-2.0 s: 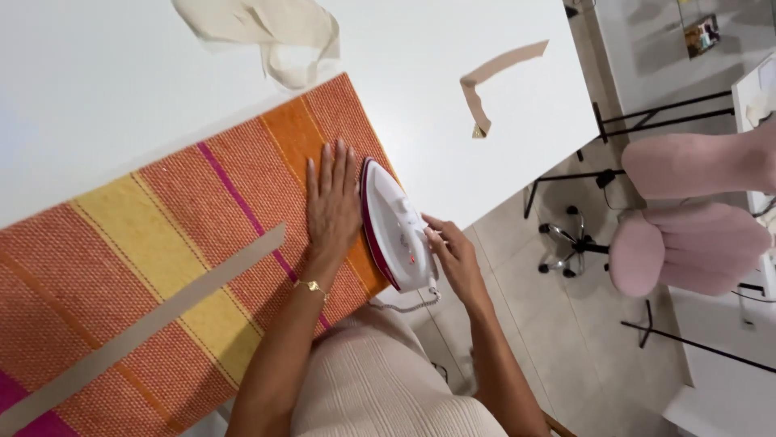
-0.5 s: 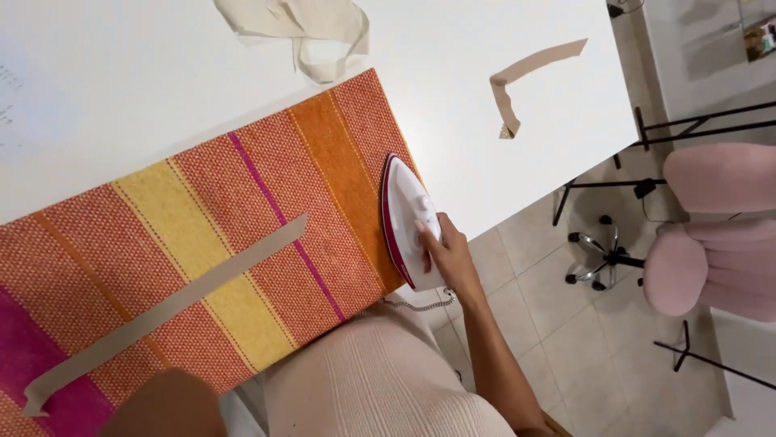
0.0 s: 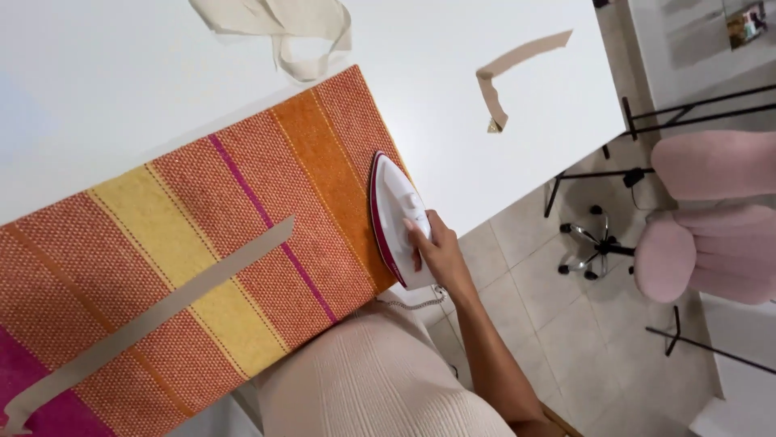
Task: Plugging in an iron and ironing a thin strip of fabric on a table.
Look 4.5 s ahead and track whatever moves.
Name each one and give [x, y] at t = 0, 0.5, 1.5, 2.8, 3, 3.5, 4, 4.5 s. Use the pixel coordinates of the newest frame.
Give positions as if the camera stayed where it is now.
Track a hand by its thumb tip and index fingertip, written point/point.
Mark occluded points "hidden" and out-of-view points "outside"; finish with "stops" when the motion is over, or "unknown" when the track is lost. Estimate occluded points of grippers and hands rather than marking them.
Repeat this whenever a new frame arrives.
white and magenta iron: [400, 221] [401, 224] [478, 244] [376, 186] stops
long thin beige fabric strip: [148, 319] [148, 319] [148, 319] [133, 334] [134, 331] [143, 331] [161, 326] [150, 298]
right hand: [407, 223]/[408, 230] [403, 221]/[407, 230] [488, 239]/[483, 255] [385, 195]/[408, 153] [386, 199]/[406, 148] [388, 197]/[406, 152] [279, 242]/[271, 222] [282, 243]/[283, 236]

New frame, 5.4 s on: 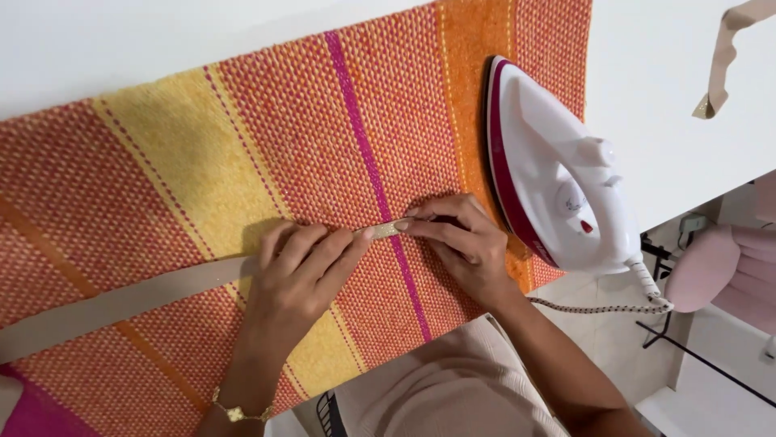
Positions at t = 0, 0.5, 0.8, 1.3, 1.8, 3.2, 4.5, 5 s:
white and magenta iron: [561, 174] [561, 174] [561, 174] [555, 190] [518, 226] [497, 220] [478, 215] [471, 214]
long thin beige fabric strip: [182, 282] [191, 280] [186, 277] [180, 284] [183, 282] [174, 285] [166, 288] [163, 289]
left hand: [350, 246]/[366, 239] [343, 247]/[374, 229] [340, 249]/[375, 228] [338, 253]/[376, 230] [336, 255]/[375, 229] [348, 253]/[352, 239] [317, 265]/[324, 249] [311, 265]/[318, 250]
right hand: [415, 227]/[399, 225] [415, 232]/[404, 225] [592, 193]/[658, 188] [565, 227]/[583, 199] [520, 288]/[529, 238] [505, 284]/[512, 244] [489, 280]/[504, 243] [482, 275]/[491, 239]

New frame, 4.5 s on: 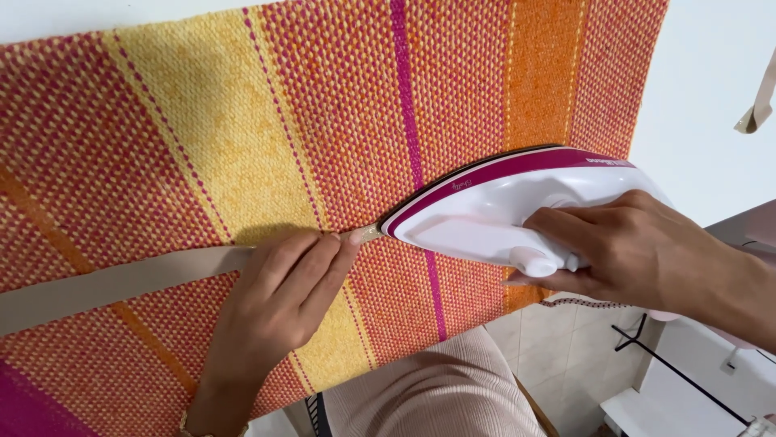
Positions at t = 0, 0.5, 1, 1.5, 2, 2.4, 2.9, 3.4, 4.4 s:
white and magenta iron: [519, 211] [511, 209] [501, 209] [489, 208] [479, 209] [469, 209] [457, 208] [442, 209] [418, 212]
long thin beige fabric strip: [176, 267] [172, 267] [173, 269] [173, 271] [175, 274] [178, 275] [179, 277] [186, 277] [188, 279]
left hand: [343, 252]/[355, 235] [337, 251]/[348, 236] [324, 254]/[333, 239] [316, 253]/[329, 233] [301, 263]/[307, 245] [290, 256]/[303, 240] [281, 261]/[288, 242] [270, 259]/[274, 244] [250, 272]/[249, 254]
right hand: [527, 283]/[545, 243] [520, 276]/[532, 239] [513, 275]/[520, 236] [496, 279]/[516, 238] [488, 281]/[507, 240] [479, 282]/[498, 239] [471, 282]/[482, 236] [460, 282]/[471, 235] [443, 286]/[452, 239]

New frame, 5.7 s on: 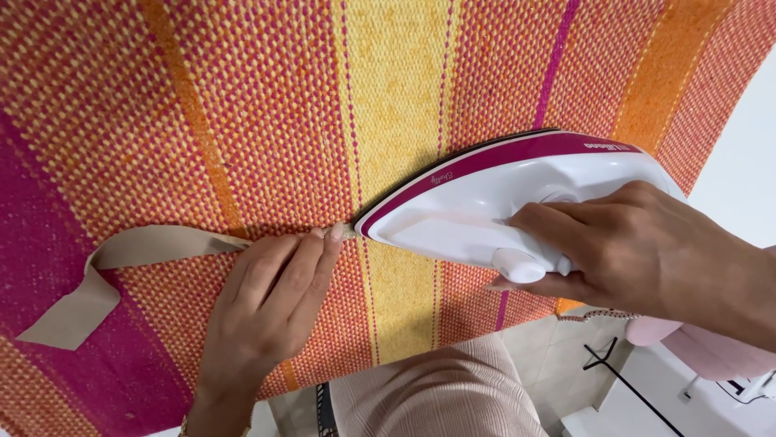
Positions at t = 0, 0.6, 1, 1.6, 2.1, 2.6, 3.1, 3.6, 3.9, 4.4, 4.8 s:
white and magenta iron: [514, 203] [502, 203] [495, 203] [485, 203] [476, 202] [480, 205] [468, 208] [453, 210] [435, 212] [430, 211] [424, 211]
long thin beige fabric strip: [303, 239] [305, 239] [304, 240] [304, 242] [304, 245] [297, 248] [298, 245] [288, 246] [282, 248] [271, 249] [271, 248]
left hand: [330, 244]/[336, 229] [315, 243]/[324, 231] [307, 245]/[314, 234] [300, 255]/[302, 243] [291, 262]/[288, 250] [247, 270]/[258, 256] [230, 263]/[244, 251] [238, 263]/[238, 249] [223, 265]/[233, 249] [195, 276]/[201, 257] [202, 271]/[203, 257]
right hand: [517, 273]/[534, 235] [508, 281]/[506, 228] [501, 283]/[500, 229] [491, 284]/[497, 233] [484, 283]/[487, 232] [485, 289]/[492, 232] [467, 294]/[492, 245] [459, 294]/[465, 238] [436, 296]/[447, 240] [433, 300]/[447, 240] [435, 297]/[438, 236]

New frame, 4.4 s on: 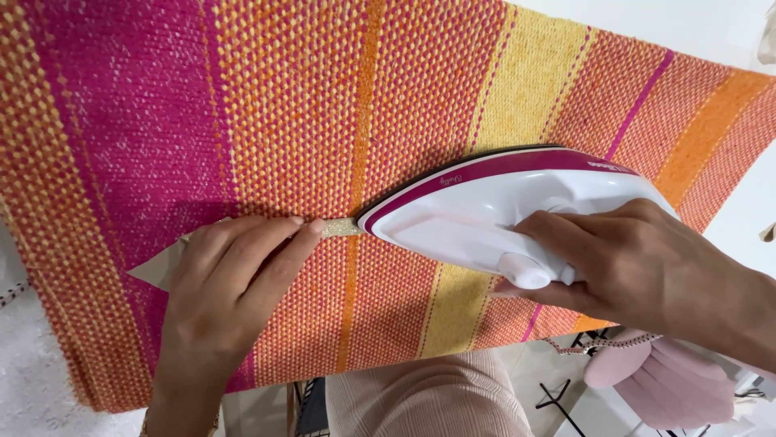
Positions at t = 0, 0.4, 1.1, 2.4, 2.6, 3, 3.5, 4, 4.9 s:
white and magenta iron: [519, 214] [512, 213] [499, 211] [492, 216] [489, 215] [483, 214] [459, 214] [451, 215] [536, 221]
long thin beige fabric strip: [380, 225] [376, 224] [376, 224] [359, 230] [349, 230] [338, 229] [336, 228] [342, 226] [367, 225]
left hand: [303, 239]/[317, 222] [305, 237]/[315, 222] [302, 239]/[313, 221] [112, 239]/[104, 222] [261, 243]/[271, 215] [260, 236]/[260, 221] [252, 236]/[257, 218] [250, 235]/[262, 216] [265, 226]/[263, 226]
right hand: [511, 294]/[531, 241] [513, 291]/[522, 237] [494, 297]/[512, 240] [494, 295]/[511, 243] [490, 295]/[503, 235] [485, 298]/[490, 233] [462, 296]/[466, 230] [451, 298]/[465, 234] [538, 296]/[556, 244]

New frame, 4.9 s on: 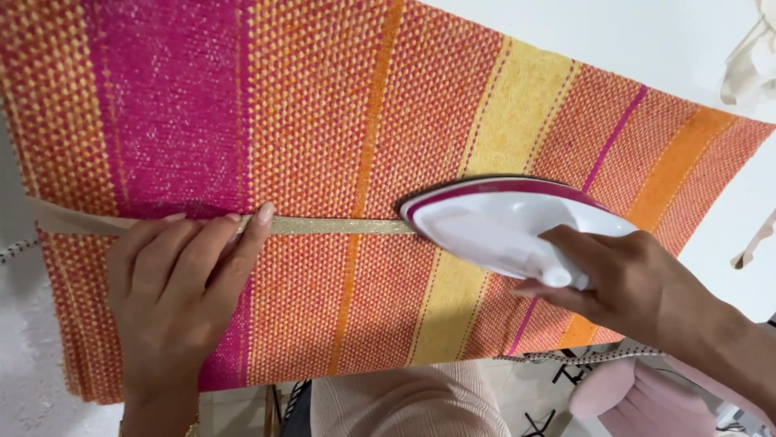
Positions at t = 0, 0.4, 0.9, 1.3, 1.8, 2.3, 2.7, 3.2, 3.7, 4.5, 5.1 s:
white and magenta iron: [521, 231] [522, 232] [549, 245] [570, 248] [581, 250] [635, 268] [662, 249] [625, 281] [614, 275] [585, 260] [558, 244]
long thin beige fabric strip: [364, 226] [365, 226] [356, 225] [350, 225] [347, 228] [357, 228] [387, 225] [409, 222] [392, 223] [370, 221] [364, 231]
left hand: [266, 221]/[265, 220] [269, 214]/[266, 224] [430, 273]/[425, 216] [424, 275]/[426, 224] [415, 274]/[419, 229] [420, 280]/[418, 232] [521, 282]/[560, 253] [516, 281]/[554, 263] [492, 276]/[528, 256] [419, 262]/[446, 240] [353, 233]/[359, 224]
right hand: [522, 302]/[539, 254] [522, 304]/[536, 257] [552, 309]/[565, 266] [568, 313]/[577, 275] [590, 304]/[598, 248] [647, 295]/[652, 282] [674, 287]/[684, 277] [617, 332]/[632, 307] [610, 329]/[620, 305] [576, 317]/[600, 293] [550, 307]/[568, 271]

